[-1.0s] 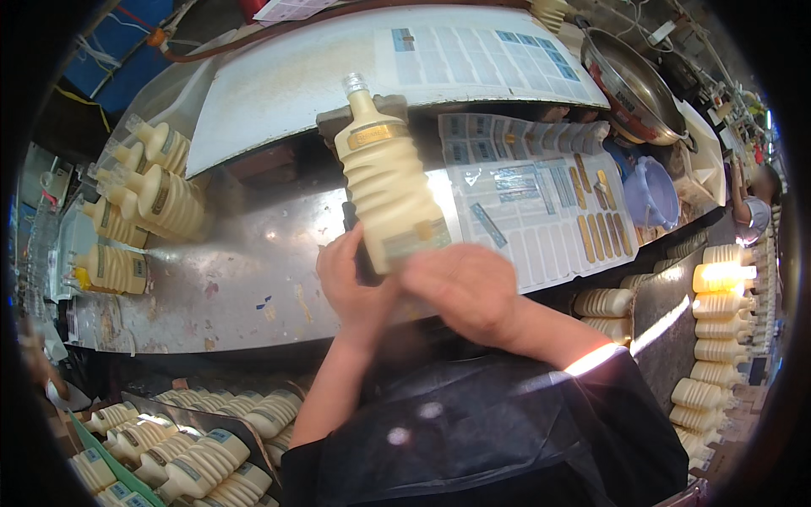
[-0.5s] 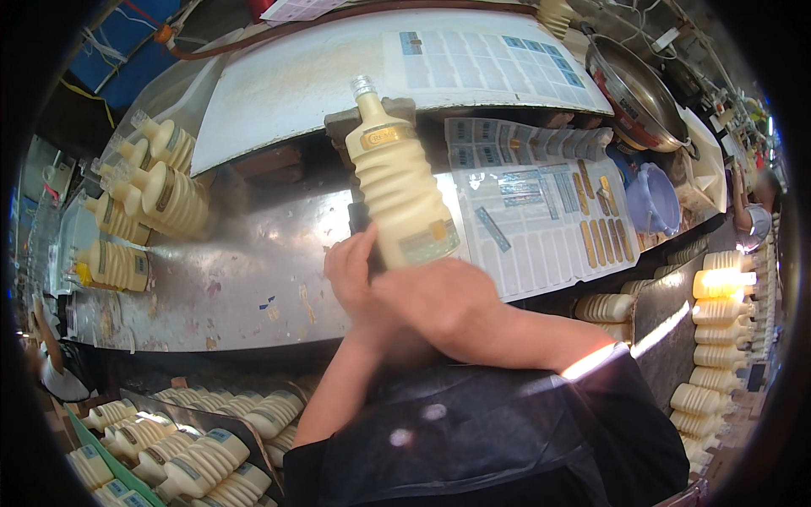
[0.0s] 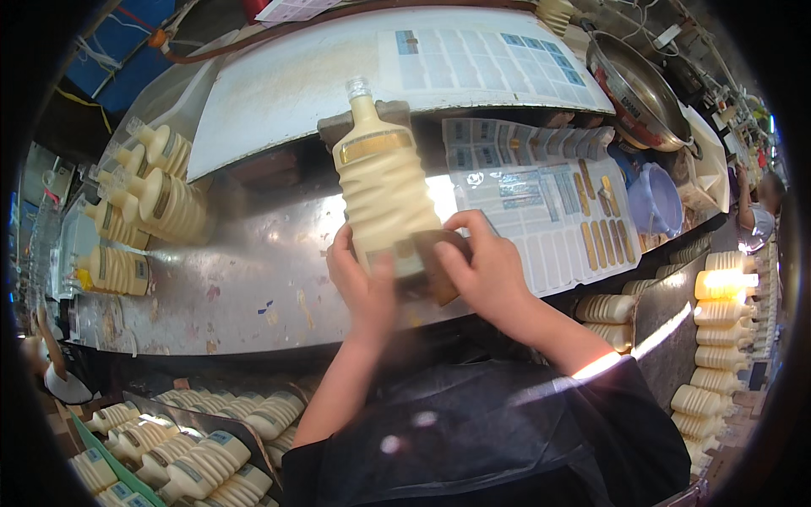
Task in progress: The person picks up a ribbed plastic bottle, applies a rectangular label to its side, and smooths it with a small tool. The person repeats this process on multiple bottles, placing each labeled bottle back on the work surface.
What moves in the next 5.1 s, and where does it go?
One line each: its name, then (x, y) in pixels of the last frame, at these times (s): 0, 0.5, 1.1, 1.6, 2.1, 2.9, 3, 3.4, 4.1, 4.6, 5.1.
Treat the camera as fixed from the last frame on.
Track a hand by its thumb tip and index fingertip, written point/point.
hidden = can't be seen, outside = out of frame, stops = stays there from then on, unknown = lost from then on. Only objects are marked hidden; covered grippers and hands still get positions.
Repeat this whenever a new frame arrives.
small brown smoothing scraper: (438, 265) (455, 263) (434, 275) (452, 263) (419, 278) hidden hidden hidden (547, 334) (440, 203) (444, 190)
blue-gray rectangular label: (491, 230) (491, 230) (491, 230) (491, 230) (491, 230) (488, 232) (494, 245) (497, 268) (534, 285) (362, 158) (379, 150)
left hand: (385, 251)/(349, 225) (367, 246)/(347, 222) (352, 250)/(358, 227) (362, 247)/(351, 227) (392, 264)/(357, 231) (395, 267)/(399, 230) (395, 267)/(403, 232) (397, 269)/(398, 232) (391, 251)/(348, 204) (355, 202)/(334, 173) (347, 149)/(348, 149)
right hand: (442, 247)/(452, 228) (458, 245)/(465, 229) (440, 258)/(441, 238) (457, 247)/(458, 228) (427, 260)/(427, 239) (502, 274)/(504, 253) (497, 298)/(505, 268) (515, 312)/(512, 283) (547, 296)/(541, 304) (385, 146)/(394, 156) (409, 141)/(414, 150)

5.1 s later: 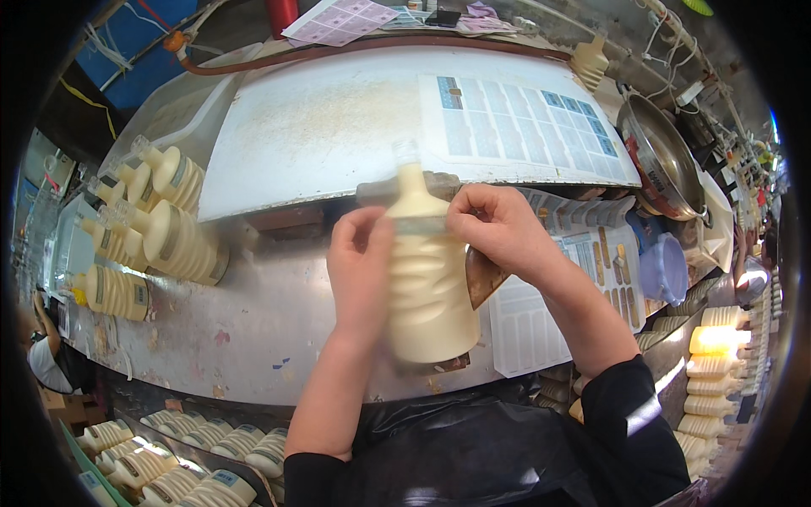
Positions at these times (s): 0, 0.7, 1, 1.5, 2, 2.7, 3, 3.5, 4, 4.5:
small brown smoothing scraper: (483, 276) (479, 275) (482, 278) (471, 281) (481, 279) (492, 274) (497, 277) (498, 281) (477, 308) (478, 291)
blue-gray rectangular label: (419, 226) (415, 230) (416, 230) (411, 232) (417, 228) (428, 227) (445, 228) (442, 234) (408, 239) (412, 234)
left hand: (383, 219)/(382, 214) (379, 229)/(374, 215) (373, 233)/(372, 218) (368, 229)/(367, 217) (376, 230)/(378, 215) (376, 237)/(380, 217) (394, 248)/(392, 224) (392, 254)/(391, 229) (367, 252)/(374, 224) (356, 243)/(363, 220)
right hand: (453, 221)/(454, 228) (450, 221)/(456, 227) (455, 213)/(456, 218) (442, 221)/(452, 216) (450, 216)/(449, 208) (462, 213)/(454, 206) (469, 223)/(457, 212) (473, 227)/(454, 208) (461, 236)/(441, 213) (456, 222)/(438, 205)

